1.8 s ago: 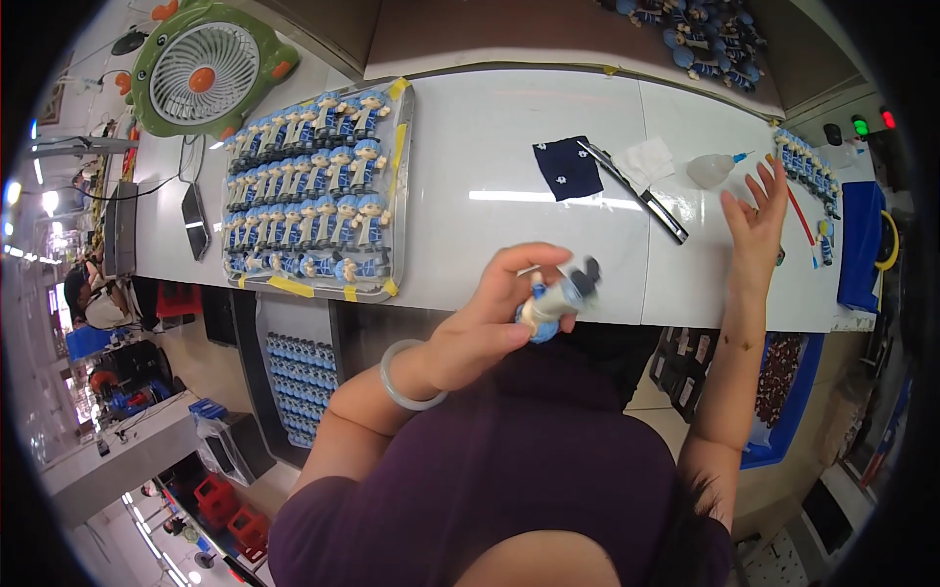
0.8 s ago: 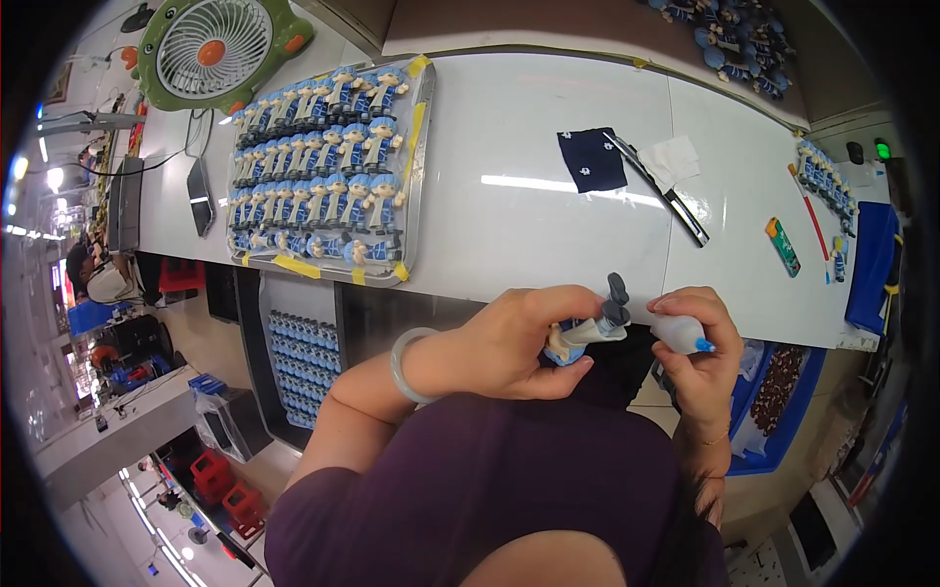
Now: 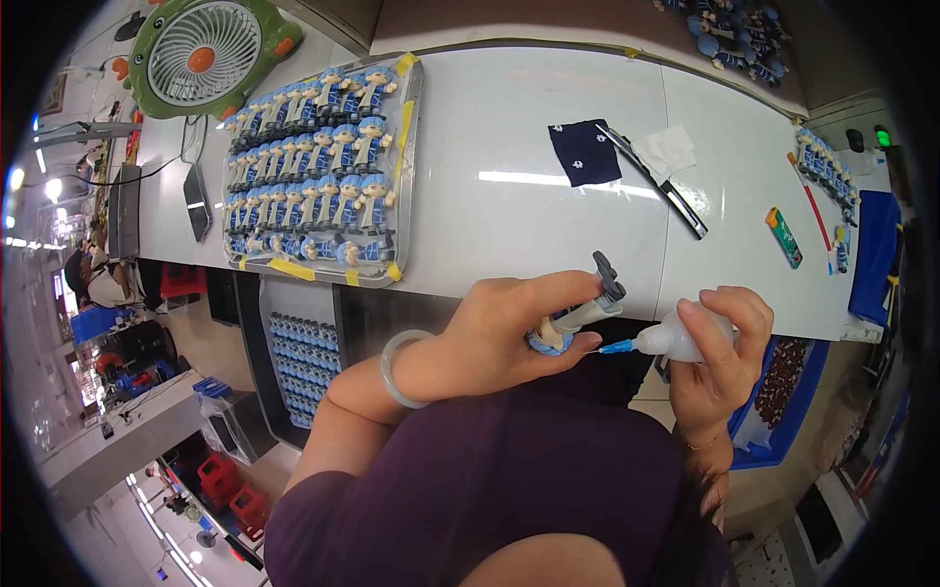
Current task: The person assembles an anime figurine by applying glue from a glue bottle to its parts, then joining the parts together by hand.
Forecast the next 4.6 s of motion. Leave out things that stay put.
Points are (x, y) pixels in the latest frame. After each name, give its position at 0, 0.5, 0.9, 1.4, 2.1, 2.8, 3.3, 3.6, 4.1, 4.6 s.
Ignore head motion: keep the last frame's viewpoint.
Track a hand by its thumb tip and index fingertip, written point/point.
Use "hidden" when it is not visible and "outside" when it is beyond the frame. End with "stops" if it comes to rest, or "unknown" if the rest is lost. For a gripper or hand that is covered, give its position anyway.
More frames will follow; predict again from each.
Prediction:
blue-haired anime figurine: (574, 316) (574, 315) (575, 316) (574, 318) (572, 307) (546, 289) (528, 290) (542, 286) (561, 299) (542, 302)
glue bottle with blue nozzle: (681, 338) (683, 343) (681, 341) (681, 342) (699, 313) (742, 191) stops
white tissue: (665, 150) (665, 150) (665, 150) (665, 150) (665, 150) (665, 150) (662, 152) (624, 314) (590, 324) (646, 218)
left hand: (580, 346)/(592, 285) (581, 348)/(586, 282) (581, 350)/(588, 281) (581, 352)/(591, 286) (582, 357)/(588, 280) (566, 389)/(555, 262) (554, 352)/(530, 261) (561, 329)/(544, 266) (560, 354)/(558, 275) (552, 373)/(544, 270)
right hand: (673, 335)/(679, 308) (676, 342)/(672, 326) (677, 341)/(672, 324) (673, 344)/(670, 329) (696, 308)/(705, 280) (726, 231)/(747, 224) (675, 168)/(671, 153) (640, 311)/(633, 292) (618, 321)/(605, 301) (657, 244)/(653, 231)

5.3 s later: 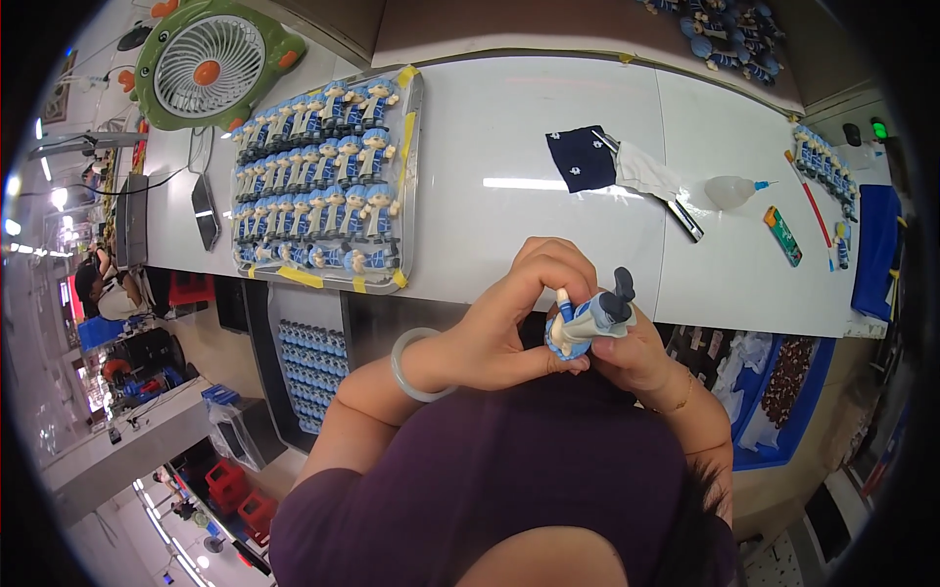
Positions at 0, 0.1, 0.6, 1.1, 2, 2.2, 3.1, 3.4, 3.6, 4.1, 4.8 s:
blue-haired anime figurine: (587, 320) (588, 322) (592, 318) (601, 319) (603, 315) (586, 316) (562, 319) (556, 356) (553, 352) (548, 346) (555, 338)
glue bottle with blue nozzle: (731, 191) (731, 191) (731, 191) (731, 191) (731, 191) (731, 191) (733, 189) (721, 255) (676, 313) (669, 339) (678, 347)
left hand: (587, 371)/(588, 304) (586, 370)/(587, 305) (586, 372)/(593, 293) (591, 380)/(594, 304) (591, 382)/(612, 309) (595, 376)/(608, 311) (593, 362)/(585, 301) (578, 376)/(582, 326) (579, 372)/(578, 326) (564, 376)/(570, 327) (568, 362)/(569, 317)
right hand: (593, 342)/(561, 338) (590, 340)/(559, 331) (595, 345)/(559, 305) (591, 361)/(568, 342) (627, 354)/(572, 349) (628, 345)/(573, 346) (715, 193)/(729, 165) (708, 258)/(713, 226) (663, 325)/(675, 286) (667, 335)/(676, 312) (686, 347)/(678, 329)

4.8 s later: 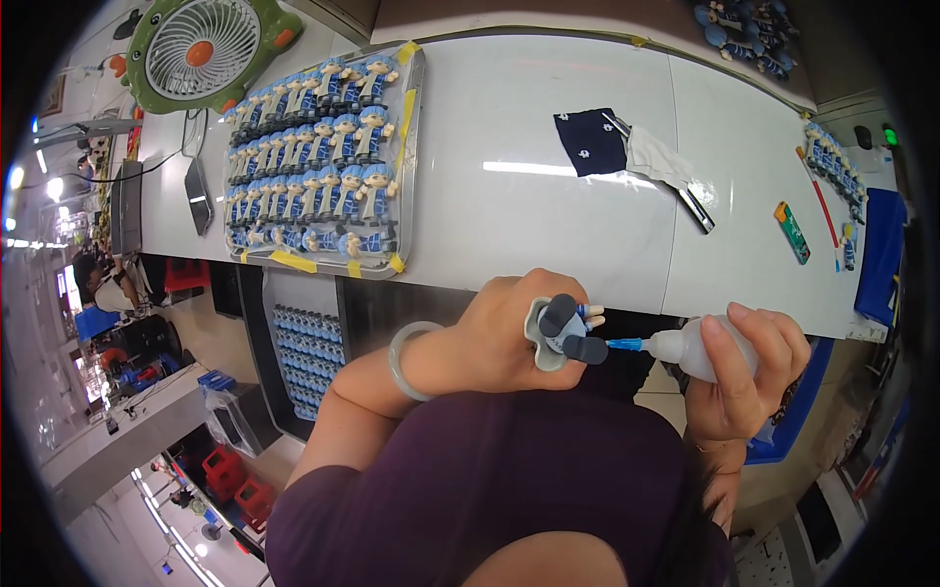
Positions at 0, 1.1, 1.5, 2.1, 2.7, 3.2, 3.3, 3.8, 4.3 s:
blue-haired anime figurine: (564, 330) (574, 322) (565, 317) (547, 308) (556, 264) (561, 310) (567, 314) (578, 320) (580, 314)
glue bottle with blue nozzle: (703, 348) (706, 346) (726, 342) (726, 330) (726, 318) (702, 340) (703, 339) (693, 343) (709, 330)
left hand: (576, 356)/(580, 308) (588, 343)/(585, 296) (588, 344)/(581, 296) (567, 368)/(576, 318) (570, 335)/(590, 271) (576, 364)/(576, 292) (577, 362)/(576, 296) (574, 358)/(580, 298) (578, 355)/(585, 288)
right hand: (700, 344)/(694, 326) (697, 347)/(693, 334) (711, 334)/(725, 314) (703, 323)/(724, 296) (689, 318)/(712, 290) (685, 332)/(695, 312) (690, 338)/(693, 316) (693, 344)/(685, 323) (706, 321)/(713, 296)

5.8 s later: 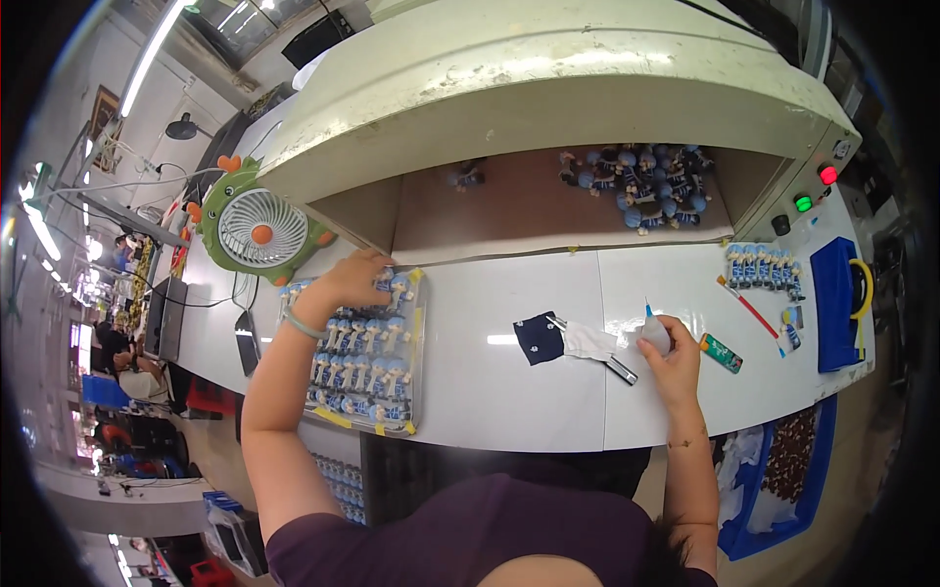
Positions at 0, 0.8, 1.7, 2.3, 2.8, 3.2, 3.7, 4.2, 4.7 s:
glue bottle with blue nozzle: (655, 335) (657, 327) (660, 315) (657, 328) stops
blue-haired anime figurine: hidden hidden (542, 168) (525, 445) (526, 466) (528, 468) (554, 478) (541, 451) (536, 440)
left hand: (378, 297)/(387, 267) (565, 178)/(575, 151) (545, 179)/(553, 166) (511, 460)/(517, 399) (520, 489)/(513, 440) (514, 483)/(515, 467) (521, 495)/(535, 450) (535, 467)/(526, 437) (541, 458)/(531, 423)
right hand: (642, 344)/(653, 326) (644, 337)/(657, 322) (648, 329)/(668, 299) (550, 448)/(547, 411) (556, 473)/(548, 449) (549, 473)/(546, 444) (568, 468)/(537, 448) (565, 470)/(564, 434) (553, 455)/(547, 416)

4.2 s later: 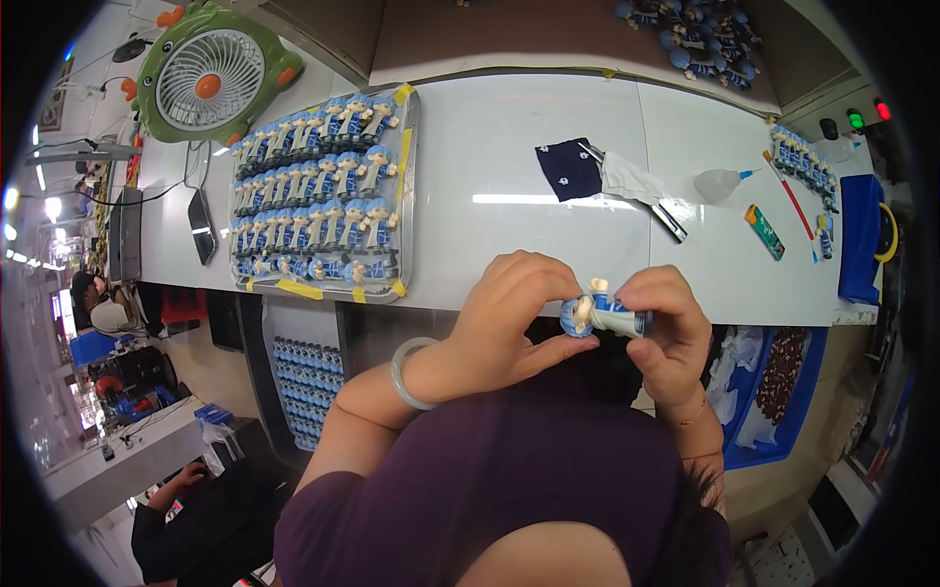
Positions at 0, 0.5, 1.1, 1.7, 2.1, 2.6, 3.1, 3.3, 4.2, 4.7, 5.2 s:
glue bottle with blue nozzle: (718, 183) (718, 183) (718, 183) (715, 182) (718, 183) (718, 185) (717, 185) (720, 180) (638, 312) (646, 312) (645, 315)
blue-haired anime figurine: (604, 316) (592, 300) (573, 278) (576, 274) (506, 233) (497, 235) (502, 241) (521, 253) (545, 287) stops
left hand: (586, 339)/(583, 293) (590, 326)/(581, 275) (567, 305)/(549, 263) (575, 301)/(556, 260) (509, 263)/(487, 231) (501, 259)/(478, 228) (510, 267)/(484, 233) (526, 287)/(503, 247) (541, 314)/(525, 268) (540, 317)/(528, 274) (539, 318)/(530, 277)
right hand: (645, 344)/(637, 291) (624, 322)/(611, 265) (708, 193)/(733, 157) (714, 189)/(725, 160) (715, 190)/(726, 161) (717, 190)/(725, 162) (714, 192)/(717, 170) (719, 189)/(721, 164) (651, 315)/(651, 291) (665, 327)/(653, 304) (670, 333)/(652, 307)

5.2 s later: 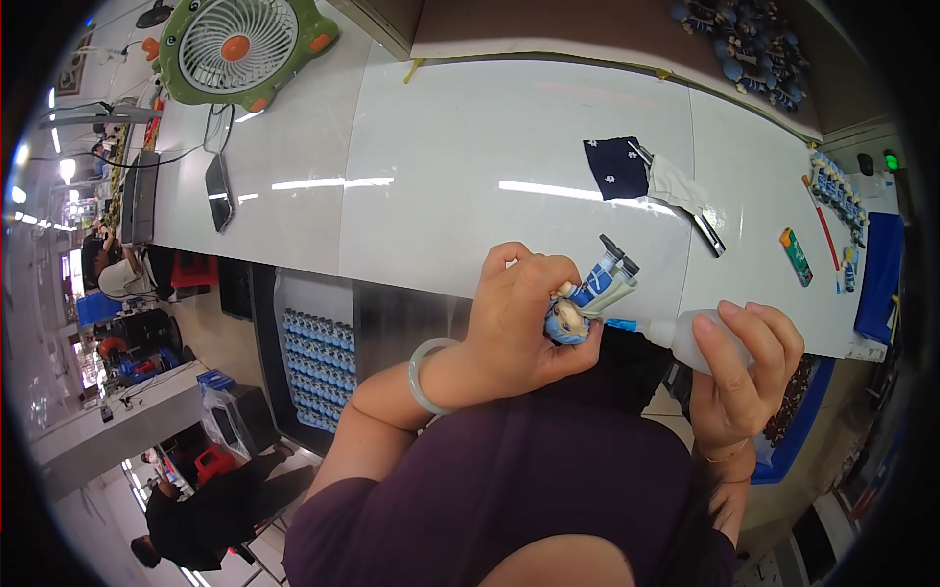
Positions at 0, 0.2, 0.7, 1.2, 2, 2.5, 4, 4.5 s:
glue bottle with blue nozzle: (698, 338) (701, 341) (706, 340) (761, 260) (769, 237) stops
blue-haired anime figurine: (590, 295) (591, 295) (595, 294) (593, 311) (634, 313) (632, 315) (627, 318) (617, 315)
left hand: (575, 322)/(577, 280) (575, 323)/(579, 280) (589, 318)/(584, 276) (581, 344)/(585, 288) (633, 385)/(628, 298) (633, 378)/(629, 304) (621, 379)/(628, 304) (602, 371)/(630, 303)
right hand: (706, 352)/(696, 326) (709, 356)/(697, 330) (712, 354)/(698, 331) (746, 271)/(762, 251) (632, 326)/(603, 351) (627, 331)/(586, 334) (627, 341)/(587, 304) (631, 337)/(593, 342)

